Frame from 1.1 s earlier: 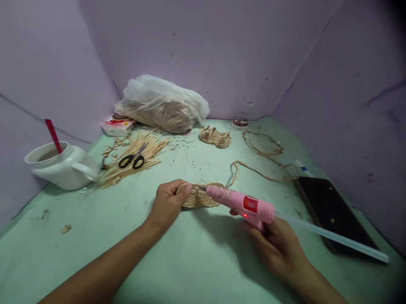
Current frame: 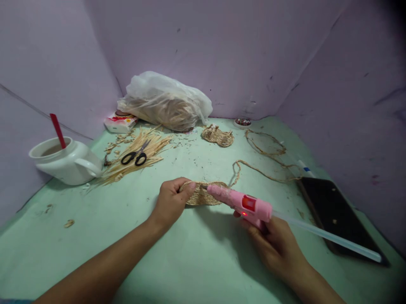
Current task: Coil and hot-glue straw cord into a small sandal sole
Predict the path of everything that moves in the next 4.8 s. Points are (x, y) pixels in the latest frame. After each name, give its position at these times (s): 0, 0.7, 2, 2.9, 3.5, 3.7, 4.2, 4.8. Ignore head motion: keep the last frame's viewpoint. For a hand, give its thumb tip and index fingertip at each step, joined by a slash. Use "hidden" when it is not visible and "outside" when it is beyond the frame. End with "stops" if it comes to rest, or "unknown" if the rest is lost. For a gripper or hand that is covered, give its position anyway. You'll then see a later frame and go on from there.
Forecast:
coiled straw sandal sole with trailing cord: (204, 194) (203, 194) (202, 193) (203, 194) (199, 195) (195, 197) (190, 201) (192, 202)
pink hot glue gun: (246, 206) (248, 206) (253, 207) (246, 209) (270, 148) (266, 150) (258, 155) (258, 155)
left hand: (197, 183)/(195, 194) (197, 183)/(192, 197) (195, 183)/(191, 196) (197, 183)/(190, 196) (192, 186)/(182, 200) (185, 187)/(184, 190) (180, 196)/(184, 186) (185, 212)/(193, 198)
right hand: (244, 220)/(236, 218) (246, 220)/(243, 225) (250, 223)/(257, 236) (246, 222)/(239, 222) (267, 156)/(268, 165) unknown

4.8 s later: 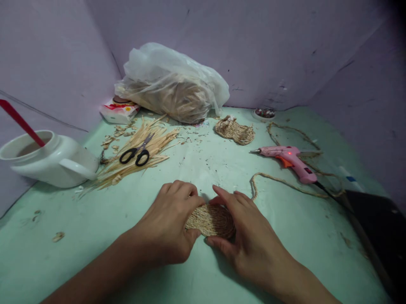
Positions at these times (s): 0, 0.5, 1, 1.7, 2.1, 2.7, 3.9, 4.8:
coiled straw sandal sole with trailing cord: (206, 220) (205, 220) (201, 217) (198, 216) (201, 218) (206, 223) stops
right hand: (212, 233)/(211, 189) (213, 233)/(212, 190) (209, 232)/(208, 190) (205, 230)/(201, 186) (206, 234)/(207, 186) (239, 225)/(238, 189) (224, 239)/(226, 201) (226, 241)/(228, 198)

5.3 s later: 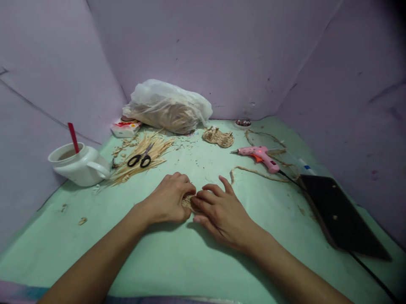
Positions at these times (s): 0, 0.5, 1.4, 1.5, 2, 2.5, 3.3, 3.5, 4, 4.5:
coiled straw sandal sole with trailing cord: (191, 203) (189, 204) (190, 204) (189, 204) (190, 204) (190, 204) (190, 202) (196, 203) (197, 203) (200, 207)
left hand: (189, 207)/(191, 202) (191, 209)/(191, 203) (191, 207)/(192, 203) (190, 207)/(192, 203) (189, 208)/(192, 204) (188, 207)/(194, 203) (191, 216)/(195, 184) (180, 186)/(181, 171) (182, 207)/(186, 189) (184, 204)/(195, 179)
right hand: (194, 217)/(190, 206) (194, 211)/(191, 209) (195, 209)/(191, 208) (196, 209)/(191, 208) (203, 218)/(190, 208) (203, 217)/(189, 207) (206, 209)/(195, 203) (226, 187)/(215, 181) (208, 215)/(206, 184) (210, 209)/(203, 185)

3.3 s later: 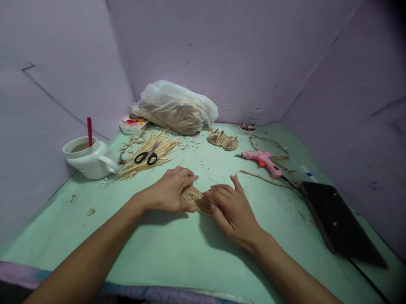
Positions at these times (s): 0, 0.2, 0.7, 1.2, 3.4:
coiled straw sandal sole with trailing cord: (196, 200) (201, 201) (203, 201) (205, 206) (195, 167)
left hand: (196, 214)/(200, 183) (187, 185)/(187, 170) (188, 205)/(191, 188) (189, 202)/(201, 179) (205, 180)/(196, 188)
right hand: (211, 207)/(201, 201) (231, 188)/(221, 181) (213, 214)/(212, 185) (215, 208)/(209, 185) (264, 169)/(273, 171)

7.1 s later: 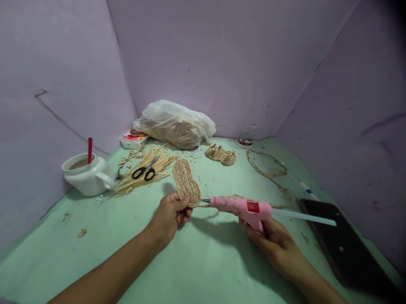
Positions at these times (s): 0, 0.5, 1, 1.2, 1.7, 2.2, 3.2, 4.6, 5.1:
coiled straw sandal sole with trailing cord: (187, 184) (187, 184) (188, 184) (188, 184) (188, 184) (189, 184) (192, 186) (198, 191) (199, 192)
pink hot glue gun: (249, 210) (257, 206) (253, 210) (251, 212) (251, 213) (251, 213) (254, 209) (257, 207) (259, 206)
right hand: (247, 226)/(242, 224) (250, 222)/(244, 222) (248, 223)/(237, 217) (247, 225)/(236, 215) (246, 225)/(236, 219) (246, 225)/(241, 225) (249, 222)/(246, 228) (252, 220)/(251, 228) (252, 219)/(251, 228)

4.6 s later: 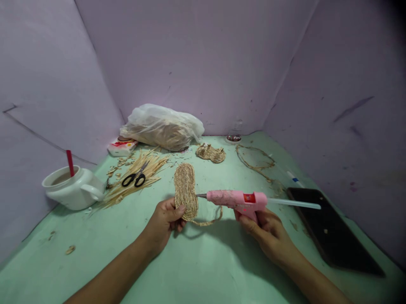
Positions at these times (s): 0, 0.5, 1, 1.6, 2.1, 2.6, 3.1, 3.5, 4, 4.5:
pink hot glue gun: (244, 202) (245, 201) (246, 200) (248, 200) (249, 199) (252, 198) (253, 198) (248, 202) (247, 204) (250, 203)
left hand: (191, 207)/(186, 212) (192, 208)/(186, 215) (193, 210)/(186, 217) stops
right hand: (239, 215)/(240, 223) (239, 214)/(240, 223) (241, 214)/(242, 223) (241, 212)/(241, 219) (242, 212)/(242, 217) (243, 212)/(242, 214) (243, 212)/(242, 212) (243, 214)/(242, 218) (242, 216)/(240, 218) (244, 214)/(243, 218)

